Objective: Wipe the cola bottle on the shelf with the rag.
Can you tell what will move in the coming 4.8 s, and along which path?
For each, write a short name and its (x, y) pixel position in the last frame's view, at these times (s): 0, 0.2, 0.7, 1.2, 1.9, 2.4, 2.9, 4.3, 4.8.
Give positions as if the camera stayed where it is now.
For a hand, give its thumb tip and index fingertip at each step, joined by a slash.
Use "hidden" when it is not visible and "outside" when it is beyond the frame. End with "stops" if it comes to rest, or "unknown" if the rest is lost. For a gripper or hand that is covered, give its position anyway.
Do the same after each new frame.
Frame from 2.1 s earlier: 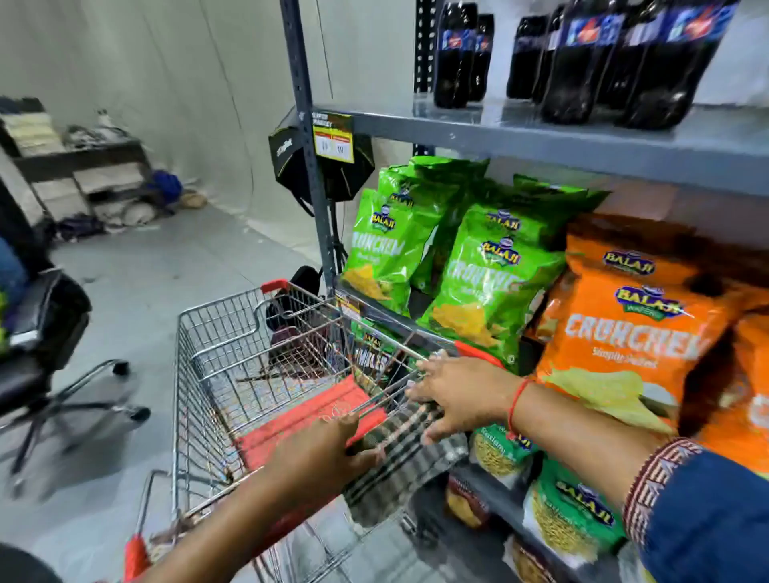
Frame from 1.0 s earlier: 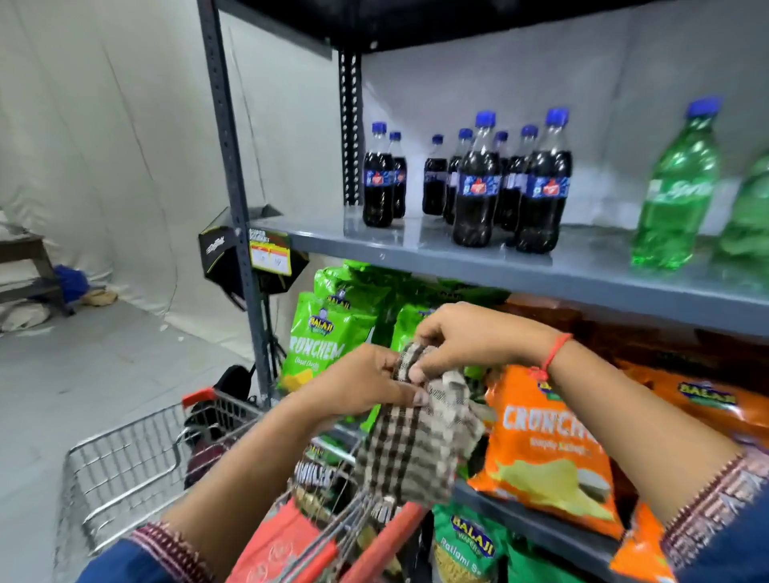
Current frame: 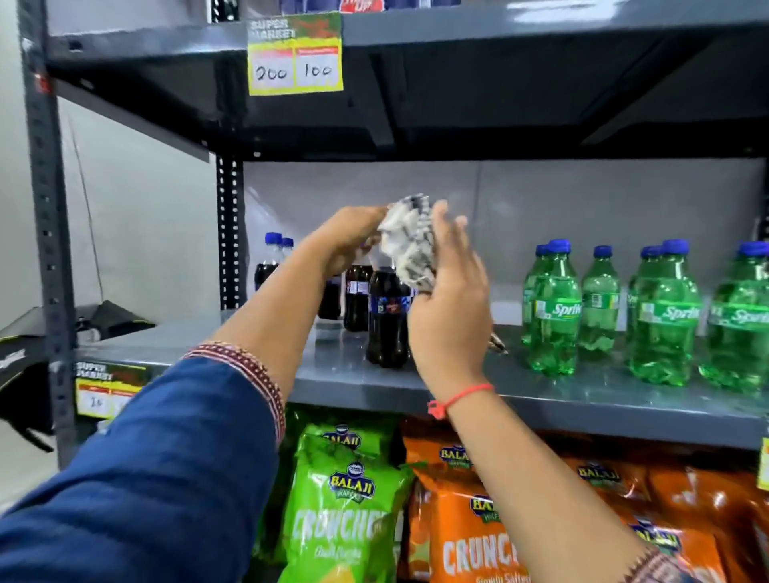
black and white checkered rag: (411, 244) (384, 276) (369, 295) (363, 290) (362, 310) (365, 316) (422, 310) (430, 316) (431, 306)
left hand: (396, 227)/(402, 238) (395, 236)/(406, 241) (397, 236)/(409, 239) (397, 235)/(409, 239) (398, 235)/(410, 237) (396, 234)/(410, 236) (434, 170)/(432, 172) (468, 239)/(472, 246) (468, 240)/(472, 246)
right hand: (436, 293)/(439, 207) (407, 309)/(397, 254) (373, 328)/(369, 291) (364, 328)/(364, 288) (373, 338)/(362, 291) (376, 361)/(359, 316) (449, 351)/(427, 312) (443, 340)/(433, 297) (446, 341)/(432, 290)

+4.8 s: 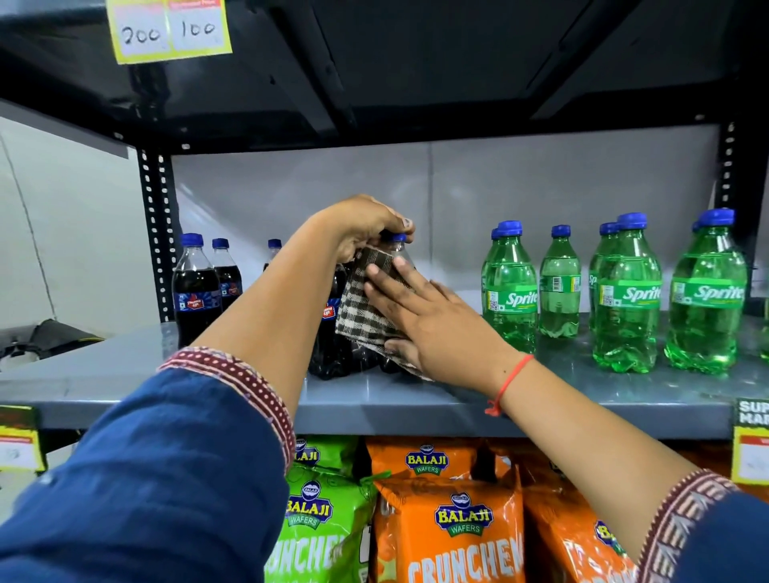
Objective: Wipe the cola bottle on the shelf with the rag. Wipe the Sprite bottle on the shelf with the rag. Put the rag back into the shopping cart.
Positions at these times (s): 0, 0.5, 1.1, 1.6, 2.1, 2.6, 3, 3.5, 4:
black and white checkered rag: (373, 307) (430, 330) (487, 311) (486, 320) (487, 320) (505, 350) (585, 376) outside outside
left hand: (409, 228)/(415, 235) (429, 177)/(425, 183) (528, 221)/(527, 226) (525, 220)/(528, 225) (525, 220)/(527, 226) (527, 222)/(530, 226) (666, 316)/(595, 286) (404, 533)/(418, 519) unknown
right hand: (391, 344)/(372, 288) (465, 357)/(425, 322) (518, 351)/(493, 301) (510, 339)/(492, 295) (519, 344)/(494, 301) (558, 371)/(497, 333) (587, 391)/(561, 339) outside/(454, 553) outside

